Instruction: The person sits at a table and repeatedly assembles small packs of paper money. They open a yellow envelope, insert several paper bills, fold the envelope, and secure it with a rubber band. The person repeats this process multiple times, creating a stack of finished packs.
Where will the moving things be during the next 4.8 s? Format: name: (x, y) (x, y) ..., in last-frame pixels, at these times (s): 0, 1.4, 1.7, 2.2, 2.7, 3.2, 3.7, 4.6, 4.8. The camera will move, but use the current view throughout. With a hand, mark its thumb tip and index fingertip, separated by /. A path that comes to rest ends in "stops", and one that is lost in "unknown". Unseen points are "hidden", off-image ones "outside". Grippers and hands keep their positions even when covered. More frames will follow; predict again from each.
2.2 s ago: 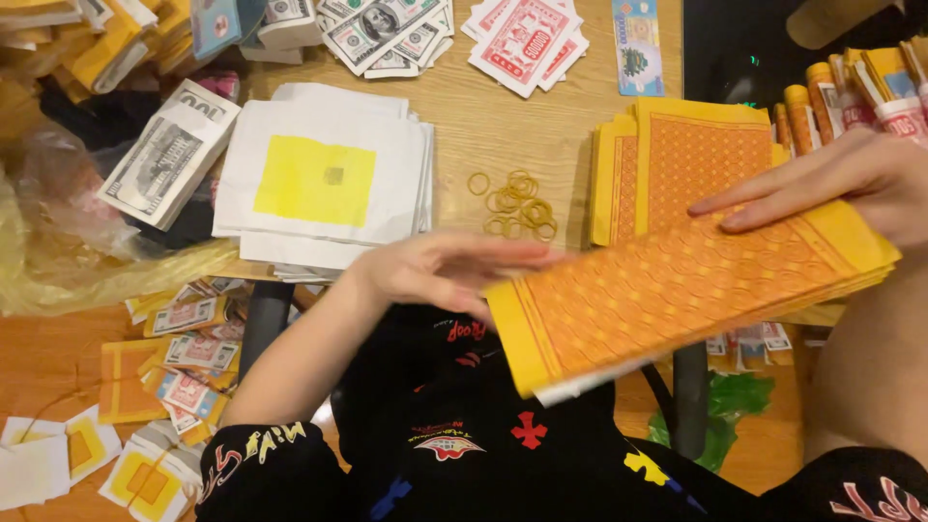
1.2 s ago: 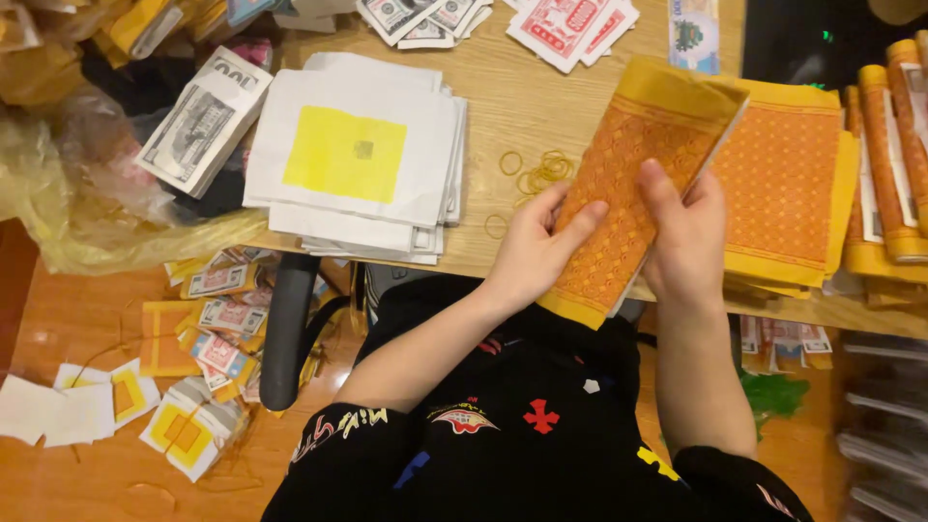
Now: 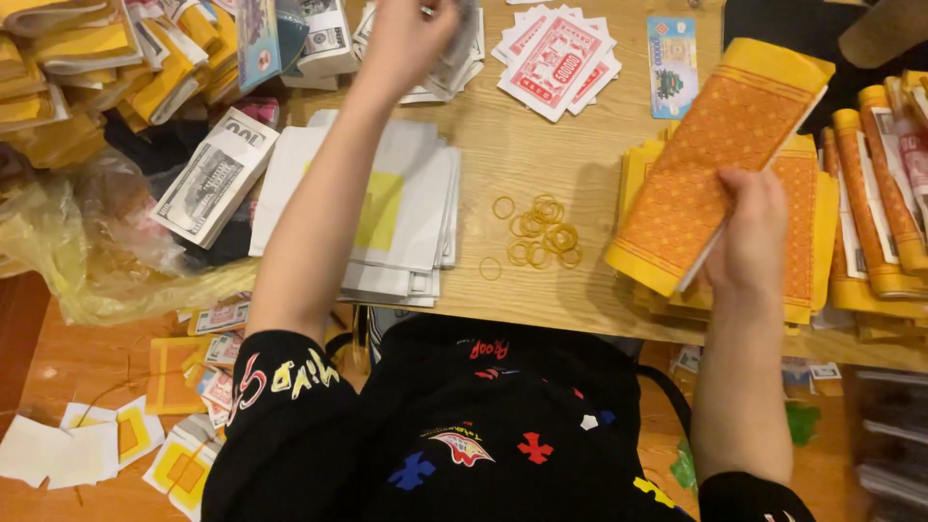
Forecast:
folded yellow-orange paper envelope: (718, 167) (504, 188) (496, 188) (501, 163) (439, 169) (441, 178) (469, 148) (512, 202) (508, 167)
imitation hundred-dollar bill: (452, 32) (499, 194) (491, 195) (499, 189) (437, 187) (438, 195) (460, 167) (507, 217) (510, 184)
blue paper banknote: (673, 67) (669, 54) (666, 18) (549, 121) hidden hidden hidden hidden hidden
red and white paper note: (555, 64) (555, 64) (555, 64) (555, 64) (555, 64) (544, 50) (570, 125) (619, 207) (533, 236)
left hand: (447, 7)/(452, 9) (499, 188)/(497, 161) (490, 190)/(488, 165) (508, 180)/(498, 163) (435, 187)/(432, 158) (432, 193)/(433, 164) (458, 160)/(457, 141) (510, 205)/(490, 167) (519, 215)/(491, 183)
right hand: (725, 173)/(732, 176) (640, 66)/(696, 39) (687, 51)/(682, 40) (557, 173)/(550, 173) (580, 39)/(571, 36) (572, 75)/(549, 48) (558, 153)/(556, 123) (563, 223)/(578, 198) (537, 261)/(534, 214)

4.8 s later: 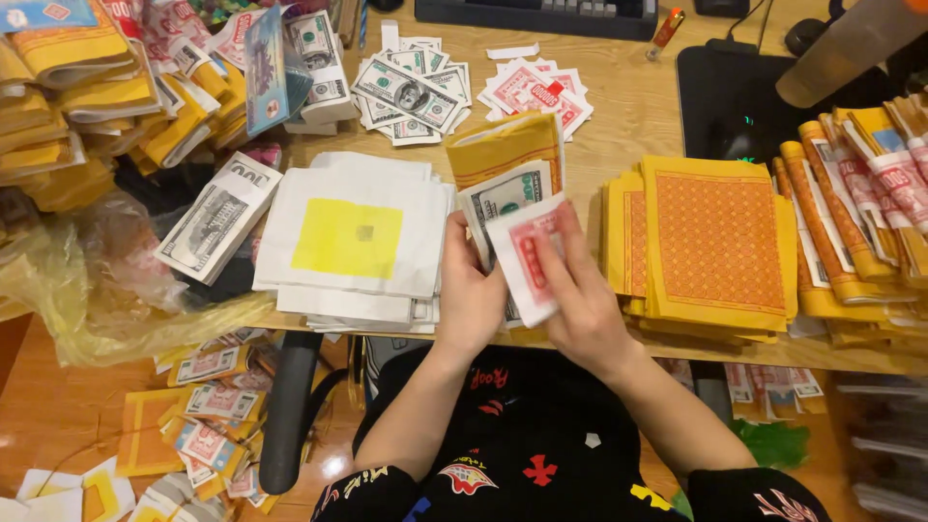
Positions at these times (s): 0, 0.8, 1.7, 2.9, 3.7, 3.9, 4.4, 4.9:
folded yellow-orange paper envelope: (508, 196) (499, 257) (503, 280) (516, 270) (547, 218) (525, 231) (593, 209) (584, 210)
imitation hundred-dollar bill: (510, 210) (501, 267) (500, 285) (516, 285) (548, 259) (557, 252) (578, 234) (572, 228)
red and white paper note: (534, 257) (517, 266) (515, 284) (536, 285) (559, 263) (565, 258) (582, 243) (574, 241)
left hand: (520, 238)/(493, 210) (497, 249)/(500, 221) (485, 261)/(492, 237) (512, 265)/(504, 226) (595, 278)/(578, 273) (527, 264)/(558, 232) (487, 223)/(487, 179) (541, 218)/(528, 188)
right hand: (539, 278)/(536, 234) (562, 234)/(537, 212) (533, 260)/(530, 248) (590, 275)/(585, 222) (574, 254)/(588, 252) (567, 250)/(563, 236) (592, 218)/(614, 184) (578, 199)/(593, 174)

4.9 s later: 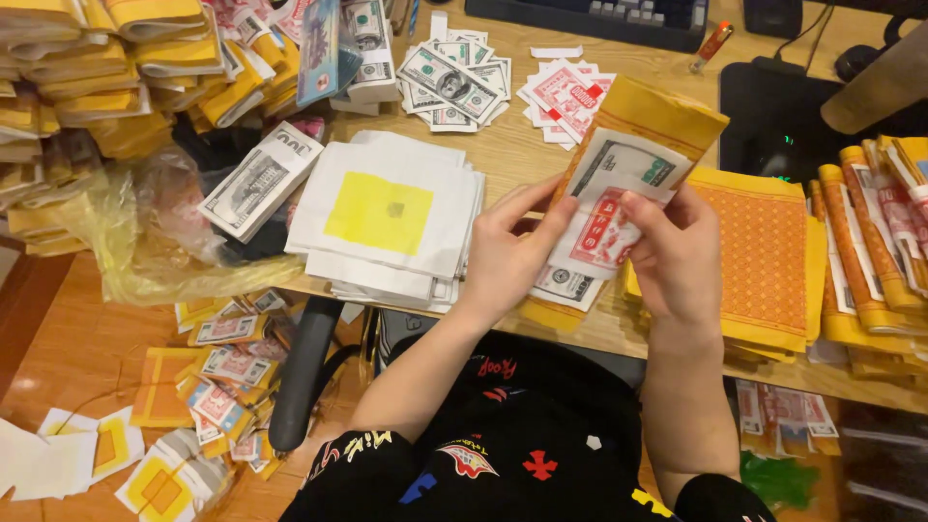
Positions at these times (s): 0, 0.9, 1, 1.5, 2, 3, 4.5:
folded yellow-orange paper envelope: (621, 203) (504, 217) (340, 234) (88, 403) hidden hidden hidden
imitation hundred-dollar bill: (606, 220) (510, 234) (352, 261) (86, 404) hidden hidden hidden
red and white paper note: (608, 232) (522, 252) (366, 276) (91, 395) hidden hidden hidden
stack of blue banknotes: (320, 51) hidden hidden hidden hidden (329, 94) (583, 322)
left hand: (577, 206)/(567, 177) (440, 211)/(469, 194) (282, 240)/(324, 210) (17, 397)/(55, 392) (302, 279)/(310, 262) (312, 106)/(310, 89) (543, 312)/(550, 303)
right hand: (616, 192)/(633, 169) (509, 293)/(526, 236) (475, 343)/(488, 337) (583, 340)/(561, 324) unknown

